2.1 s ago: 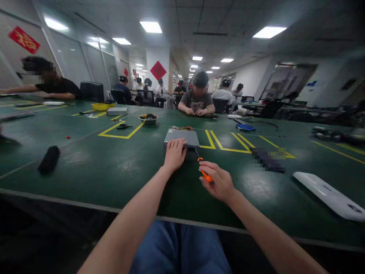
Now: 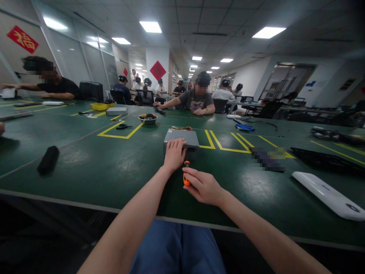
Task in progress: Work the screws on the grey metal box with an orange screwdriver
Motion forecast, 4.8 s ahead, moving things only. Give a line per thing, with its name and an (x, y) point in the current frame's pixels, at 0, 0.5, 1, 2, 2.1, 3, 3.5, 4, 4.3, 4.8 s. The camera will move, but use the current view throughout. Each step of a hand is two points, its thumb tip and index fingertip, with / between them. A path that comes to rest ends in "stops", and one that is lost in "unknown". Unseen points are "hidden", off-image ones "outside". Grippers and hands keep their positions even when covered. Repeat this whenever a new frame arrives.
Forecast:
orange and black screwdriver: (186, 173) (190, 173) (192, 173) (190, 173) (188, 174) (189, 174) (187, 173) (189, 173) (201, 172) (205, 170)
right hand: (182, 186)/(179, 177) (182, 186)/(180, 177) (183, 185)/(184, 175) (182, 189)/(183, 176) (181, 190)/(177, 177) (182, 190)/(177, 177) (181, 189)/(178, 177) (181, 187)/(180, 174) (193, 181)/(193, 172) (198, 178)/(197, 170)

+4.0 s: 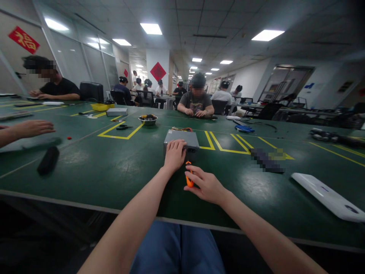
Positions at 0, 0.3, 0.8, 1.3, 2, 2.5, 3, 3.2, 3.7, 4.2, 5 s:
orange and black screwdriver: (189, 174) (201, 173) (204, 171) (204, 172) (205, 171) (199, 171) (199, 172) (199, 172) (194, 173) (202, 171) (202, 173)
right hand: (181, 188)/(180, 174) (192, 182)/(192, 173) (197, 179)/(197, 171) (198, 179)/(197, 171) (198, 178)/(197, 171) (194, 182)/(188, 170) (193, 184)/(189, 171) (193, 183)/(192, 173) (192, 187)/(186, 174) (197, 181)/(195, 172) (193, 184)/(196, 173)

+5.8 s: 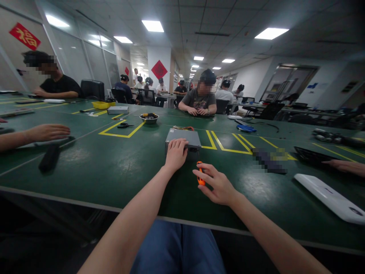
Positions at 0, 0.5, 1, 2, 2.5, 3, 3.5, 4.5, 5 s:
orange and black screwdriver: (200, 173) (199, 173) (201, 172) (202, 172) (202, 171) (194, 173) (199, 170) (190, 174) (190, 172)
right hand: (195, 186)/(190, 172) (194, 185)/(190, 174) (193, 185)/(192, 174) (193, 183)/(195, 174) (194, 183)/(194, 171) (188, 185)/(188, 173) (192, 179)/(191, 169) (185, 189)/(180, 177) (188, 186)/(180, 176)

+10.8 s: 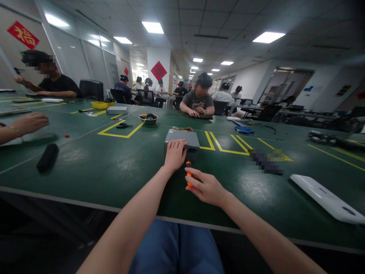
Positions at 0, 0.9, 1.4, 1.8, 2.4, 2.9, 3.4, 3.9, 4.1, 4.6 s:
orange and black screwdriver: (189, 174) (198, 172) (197, 172) (209, 173) (208, 171) (203, 171) (204, 170) (206, 168) (207, 169) (205, 174)
right hand: (185, 187)/(180, 179) (186, 181)/(192, 173) (189, 176)/(190, 171) (201, 174)/(201, 171) (200, 172)/(199, 170) (196, 182)/(194, 170) (197, 181)/(194, 174) (201, 177)/(192, 172) (203, 179)/(194, 171) (198, 181)/(194, 174)

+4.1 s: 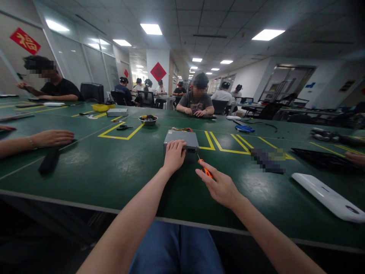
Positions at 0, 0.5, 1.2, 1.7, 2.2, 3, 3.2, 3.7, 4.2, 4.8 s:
orange and black screwdriver: (205, 170) (203, 174) (200, 174) (202, 175) (204, 172) (199, 175) (203, 175) (200, 175) stops
right hand: (201, 180)/(192, 172) (196, 181)/(192, 174) (195, 180)/(191, 171) (193, 181)/(192, 175) (197, 177)/(191, 175) (194, 187)/(188, 175) (194, 184)/(194, 175) (191, 187)/(192, 178) stops

